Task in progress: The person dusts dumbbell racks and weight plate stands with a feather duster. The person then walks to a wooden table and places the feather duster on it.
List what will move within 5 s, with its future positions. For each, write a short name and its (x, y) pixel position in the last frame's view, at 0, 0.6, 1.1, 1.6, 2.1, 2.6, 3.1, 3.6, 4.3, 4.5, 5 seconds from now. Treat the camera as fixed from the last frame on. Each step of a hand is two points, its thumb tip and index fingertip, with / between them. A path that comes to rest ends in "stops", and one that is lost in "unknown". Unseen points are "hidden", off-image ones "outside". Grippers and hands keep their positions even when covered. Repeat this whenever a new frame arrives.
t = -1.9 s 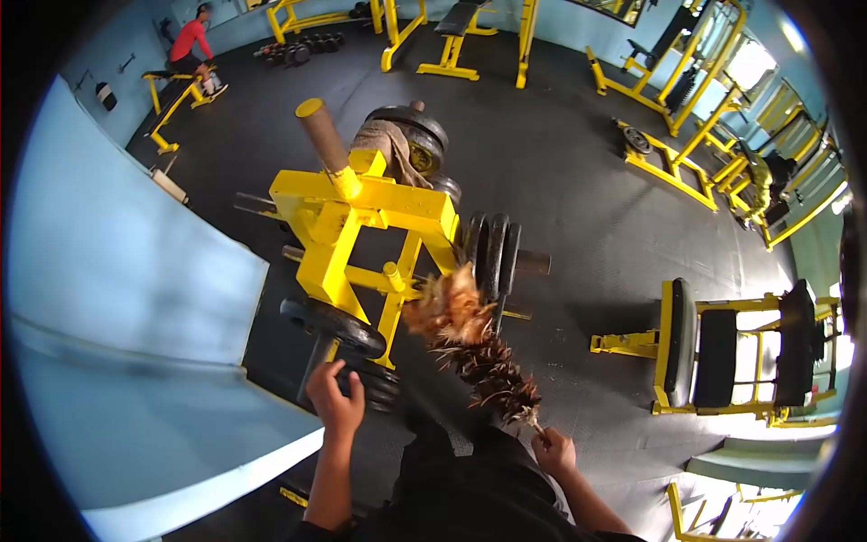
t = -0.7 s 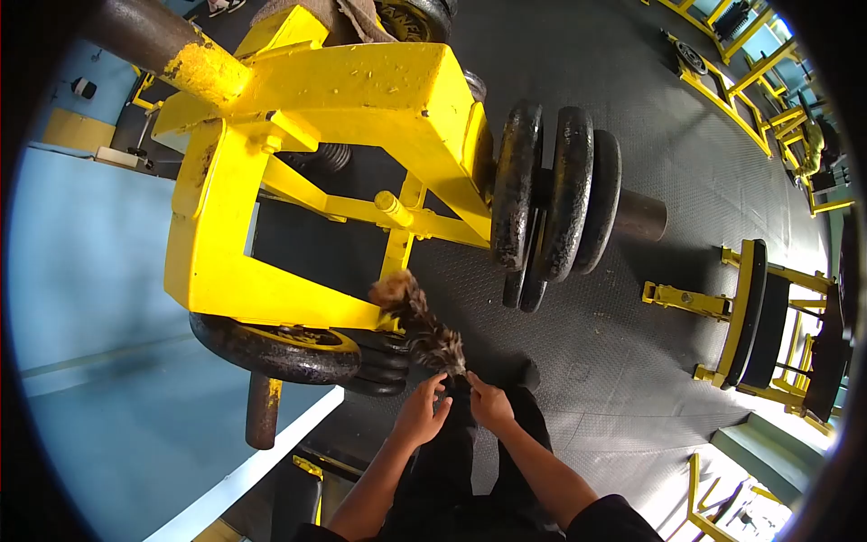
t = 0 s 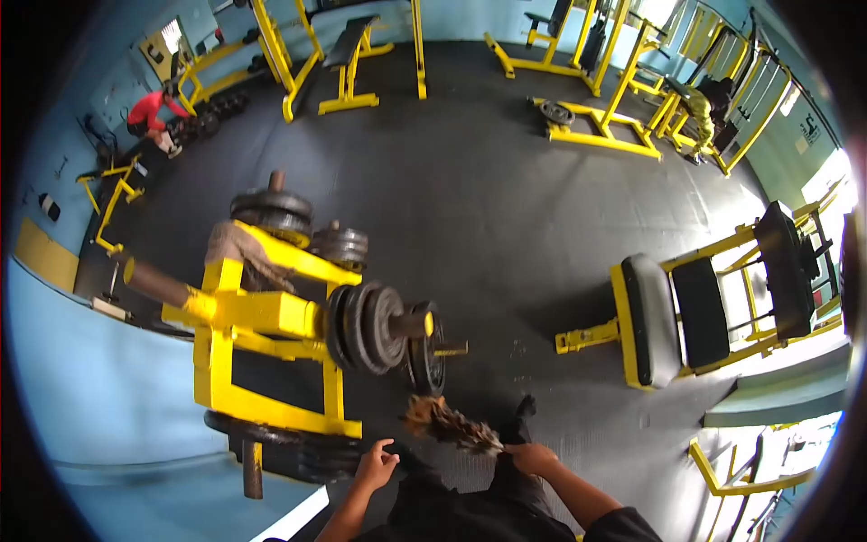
brown feather duster: (458, 428) (563, 290) (514, 183) (457, 133) (338, 128) (273, 130) (237, 144) (153, 189) (131, 200) (111, 227) (105, 237)
left hand: (398, 457)/(393, 445) (505, 316)/(508, 318) (479, 190)/(470, 195) (388, 171)/(392, 185) (350, 200)/(355, 203) (253, 200)/(254, 206) (202, 206)/(205, 207) (159, 229)/(163, 230) (100, 242)/(101, 244) (103, 257)/(104, 258) (86, 283)/(87, 283)
right hand: (516, 459)/(506, 450) (609, 335)/(607, 331) (563, 213)/(562, 215) (494, 142)/(494, 144) (368, 117)/(371, 121) (299, 117)/(302, 119) (242, 143)/(246, 144) (165, 172)/(170, 172) (129, 204)/(130, 203) (115, 220)/(118, 219) (109, 230)/(112, 229)

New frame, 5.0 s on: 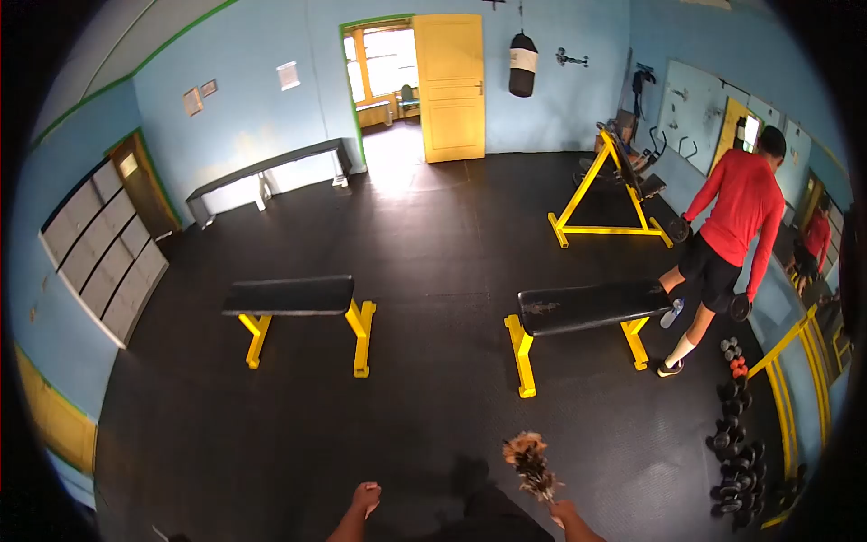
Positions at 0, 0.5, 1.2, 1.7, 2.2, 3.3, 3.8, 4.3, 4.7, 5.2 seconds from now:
brown feather duster: (532, 467) (511, 386) (498, 258) (513, 228) (521, 181) hidden (586, 136) (601, 146) (605, 138) (625, 141)
left hand: (379, 489)/(380, 491) (378, 387)/(377, 390) (405, 229)/(405, 231) (439, 195)/(437, 196) (461, 168)/(460, 171) unknown
right hand: (548, 511)/(550, 515) (504, 388)/(507, 384) (493, 275)/(498, 284) (507, 226)/(512, 234) (521, 186)/(522, 192) unknown

